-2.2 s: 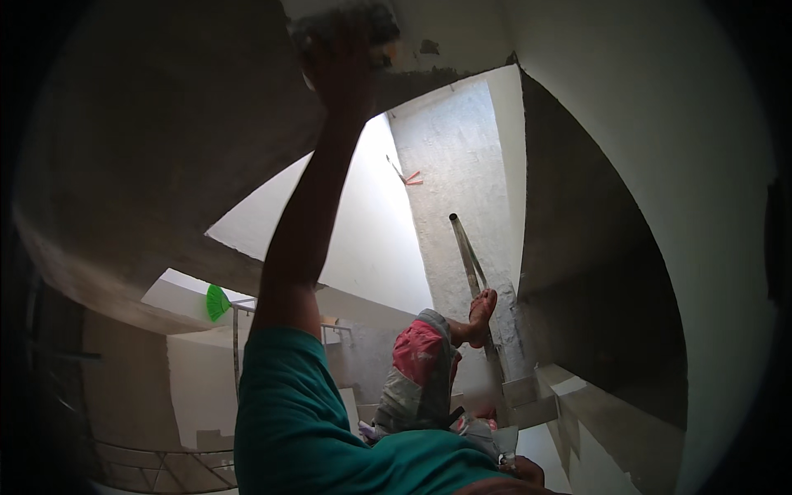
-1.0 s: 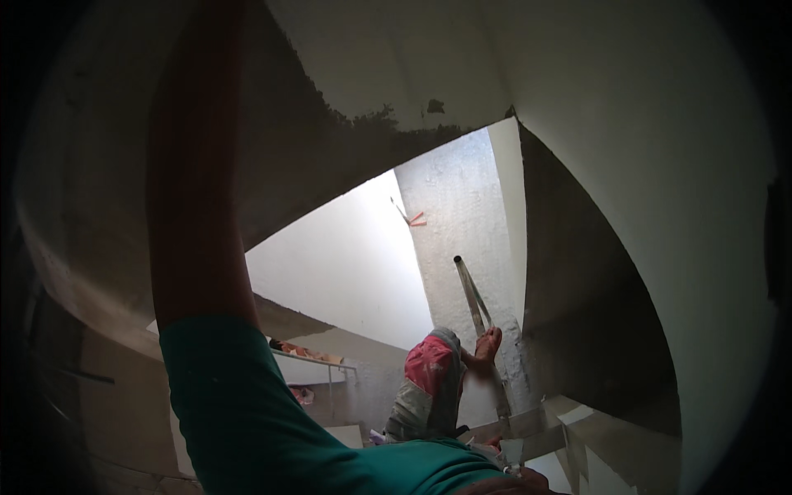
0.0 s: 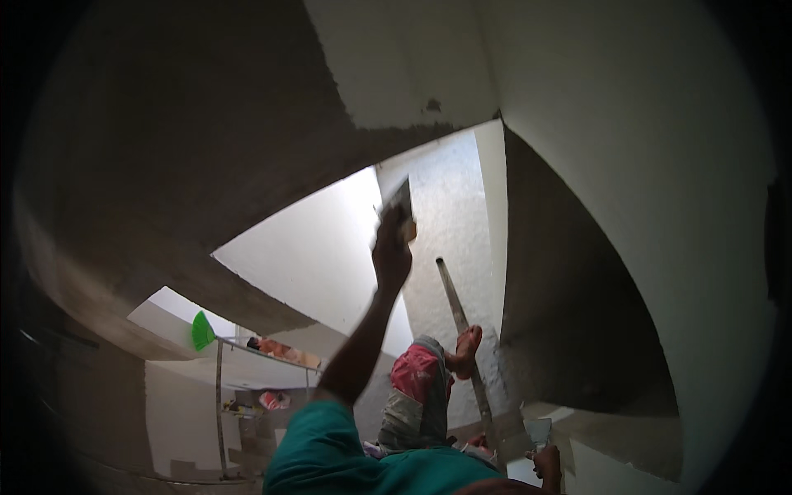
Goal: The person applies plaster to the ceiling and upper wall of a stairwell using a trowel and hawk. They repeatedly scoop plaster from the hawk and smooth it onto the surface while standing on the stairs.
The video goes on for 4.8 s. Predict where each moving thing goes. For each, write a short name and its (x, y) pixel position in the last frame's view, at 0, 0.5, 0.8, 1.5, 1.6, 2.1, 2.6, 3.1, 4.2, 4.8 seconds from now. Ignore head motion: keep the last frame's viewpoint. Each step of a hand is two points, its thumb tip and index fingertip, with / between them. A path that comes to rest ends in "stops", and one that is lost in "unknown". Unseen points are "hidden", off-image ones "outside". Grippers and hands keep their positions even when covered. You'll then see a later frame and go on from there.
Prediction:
wide steel plastering scraper with black and orange grip: (402, 208) (442, 301) (449, 317) (467, 359) (480, 373) (446, 233) (371, 28) (440, 103) hidden (420, 127)
small triangular putty knife: (538, 436) (535, 366) (523, 356) (555, 321) (543, 322) (530, 357) (519, 442) (520, 449) (507, 467) (508, 482)
left hand: (407, 236)/(404, 207) (444, 333)/(445, 323) (445, 350)/(438, 325) (460, 370)/(465, 357) (466, 380)/(472, 369) (441, 262)/(442, 239) (405, 34)/(411, 8) (430, 106)/(450, 82) (425, 20)/outside (418, 139)/(435, 116)
right hand: (527, 457)/(535, 459) (532, 391)/(552, 371) (523, 393)/(543, 357) (547, 365)/(574, 332) (540, 360)/(561, 333) (529, 382)/(539, 365) (509, 457)/(517, 451) (510, 463)/(519, 456) (500, 475)/(499, 473) (505, 478)/(506, 477)

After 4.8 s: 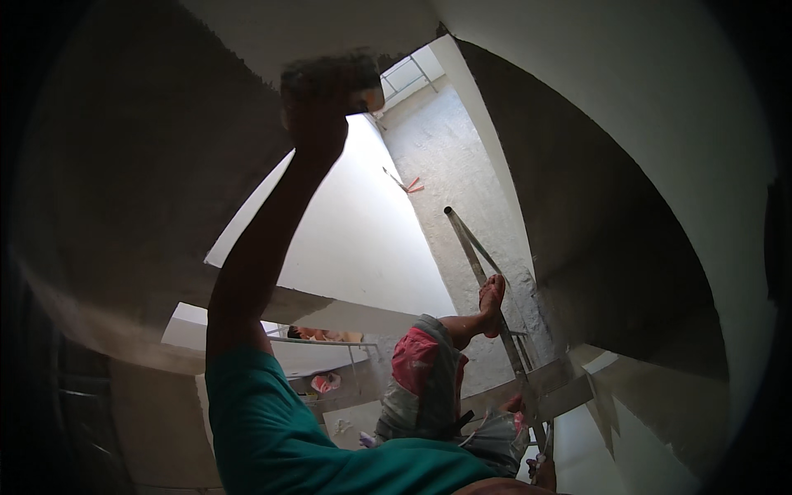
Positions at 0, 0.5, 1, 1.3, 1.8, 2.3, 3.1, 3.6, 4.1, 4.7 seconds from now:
wide steel plastering scraper with black and orange grip: (332, 82) (303, 67) (323, 92) (333, 106) outside (265, 2) (235, 14) (317, 45) (243, 50) (283, 81)
small triangular putty knife: (535, 460) (538, 452) (538, 455) (545, 459) (537, 449) (532, 464) (539, 457) (538, 463) (544, 456) (552, 448)
left hand: (335, 95)/(345, 64) (302, 77)/(312, 43) (254, 25)/outside (338, 121)/(347, 93) (293, 4)/outside (344, 13)/outside (253, 15)/outside (313, 65)/(322, 28) (246, 74)/(247, 33) (283, 98)/(285, 65)
right hand: (531, 456)/(532, 454) (535, 453)/(537, 453) (539, 451)/(537, 454) (543, 456)/(542, 458) (539, 449)/(536, 450) (538, 456)/(534, 457) (541, 454)/(539, 455) (541, 458)/(537, 461) (537, 459)/(538, 461) (549, 453)/(544, 459)

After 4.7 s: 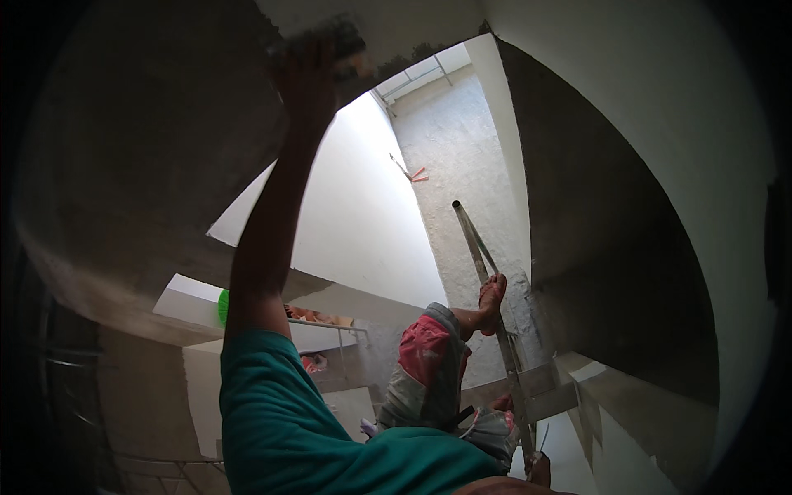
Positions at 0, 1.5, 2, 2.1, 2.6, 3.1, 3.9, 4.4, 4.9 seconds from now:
wide steel plastering scraper with black and orange grip: (321, 53) (358, 391) (356, 387) (348, 390) (342, 441) (340, 444) (311, 427) (273, 427) (313, 442)
small triangular putty knife: (540, 448) (526, 414) (506, 419) (497, 418) (479, 445) (443, 431) (413, 401) (306, 412) (343, 404)
left hand: (318, 71)/(326, 38) (362, 406)/(363, 404) (360, 400)/(359, 399) (353, 403)/(353, 402) (345, 440)/(346, 439) (344, 447)/(345, 446) (313, 435)/(310, 430) (287, 446)/(280, 435) (312, 449)/(313, 442)
right hand: (536, 453)/(531, 458) (520, 436)/(526, 433) (499, 442)/(503, 438) (493, 443)/(497, 439) (469, 453)/(474, 448) (445, 443)/(448, 433) (422, 425)/(432, 419) (319, 429)/(325, 418) (357, 422)/(361, 406)

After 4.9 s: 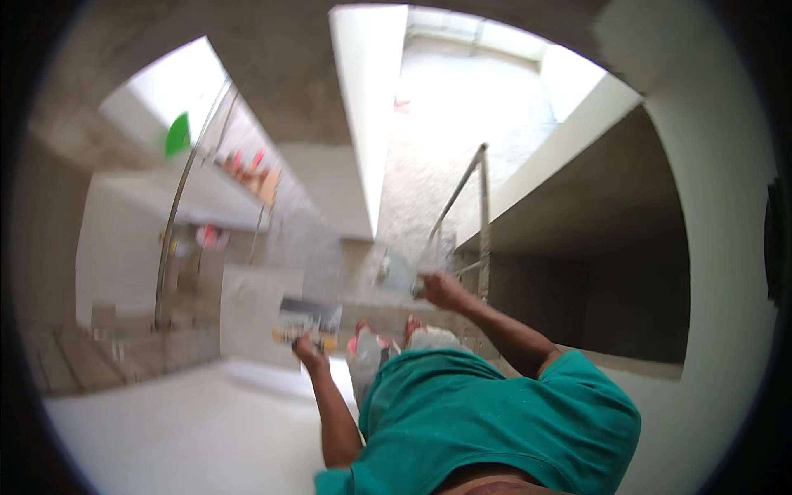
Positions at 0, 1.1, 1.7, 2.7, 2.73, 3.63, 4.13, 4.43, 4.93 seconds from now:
wide steel plastering scraper with black and orange grip: (308, 323) (309, 342) (310, 350) (267, 322) (264, 321) (254, 289) (245, 285) (233, 287) (229, 288)
small triangular putty knife: (396, 273) (383, 338) (400, 331) (402, 310) (398, 302) (363, 273) stops
left hand: (307, 332)/(305, 323) (313, 350)/(312, 343) (306, 355)/(312, 354) (280, 334)/(278, 334) (274, 330)/(272, 331) (251, 296)/(251, 291) (244, 292)/(245, 287) (233, 293)/(232, 288) (230, 294)/(229, 289)
right hand: (415, 297)/(417, 281) (386, 364)/(388, 346) (405, 355)/(404, 339) (402, 331)/(402, 323) (399, 322)/(398, 315) (360, 287)/(364, 283) stops

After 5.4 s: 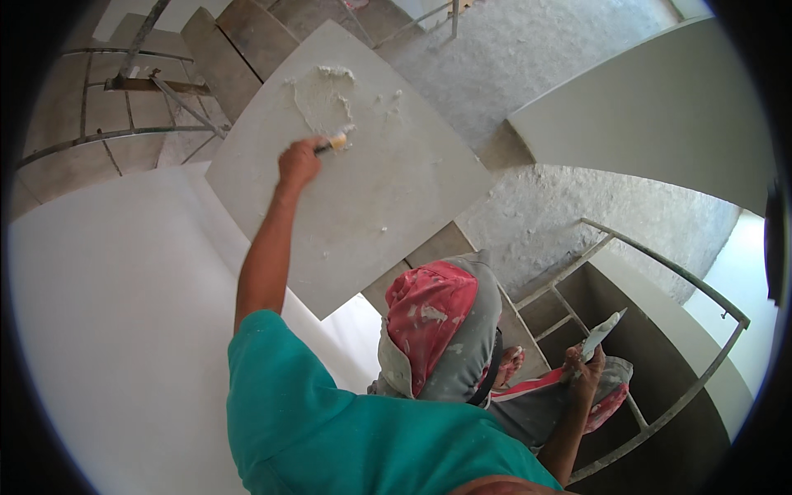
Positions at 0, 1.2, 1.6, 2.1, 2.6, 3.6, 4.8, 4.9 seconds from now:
wide steel plastering scraper with black and orange grip: (327, 144) (317, 124) (331, 148) (336, 158) (319, 131) (311, 68) (330, 158) (343, 160)
small triangular putty knife: (599, 335) (594, 343) (595, 342) (594, 343) (593, 343) (593, 351) (592, 336) (592, 338)
left hand: (308, 151)/(318, 134) (297, 126)/(308, 115) (331, 165)/(336, 140) (315, 166)/(324, 149) (301, 136)/(310, 121) (300, 78)/(305, 71) (318, 174)/(321, 159) (322, 171)/(327, 154)
right hand: (571, 353)/(580, 342) (566, 359)/(575, 352) (567, 358)/(576, 350) (565, 358)/(576, 350) (566, 360)/(575, 353) (565, 367)/(574, 360) (563, 353)/(573, 344) (564, 355)/(573, 347)

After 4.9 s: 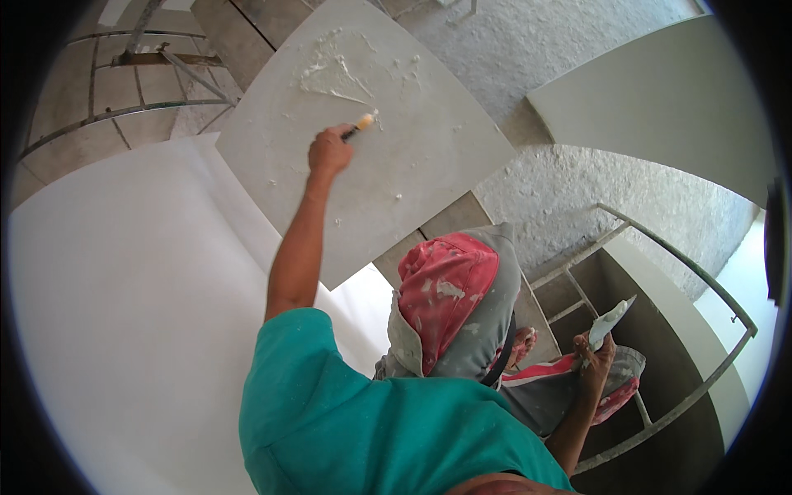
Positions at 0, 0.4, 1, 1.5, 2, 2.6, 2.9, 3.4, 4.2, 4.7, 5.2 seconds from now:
wide steel plastering scraper with black and orange grip: (354, 127) (339, 90) (349, 124) (332, 96) (341, 68) (338, 40) (346, 94) (359, 135) (276, 72) (314, 76) (304, 115)
left hand: (332, 139)/(337, 122) (327, 104)/(331, 93) (336, 136)/(345, 112) (314, 104)/(324, 90) (323, 77)/(330, 72) (325, 53)/(330, 43) (327, 99)/(338, 84) (349, 149)/(359, 127) (278, 85)/(278, 78) (309, 97)/(315, 81) (304, 136)/(307, 120)

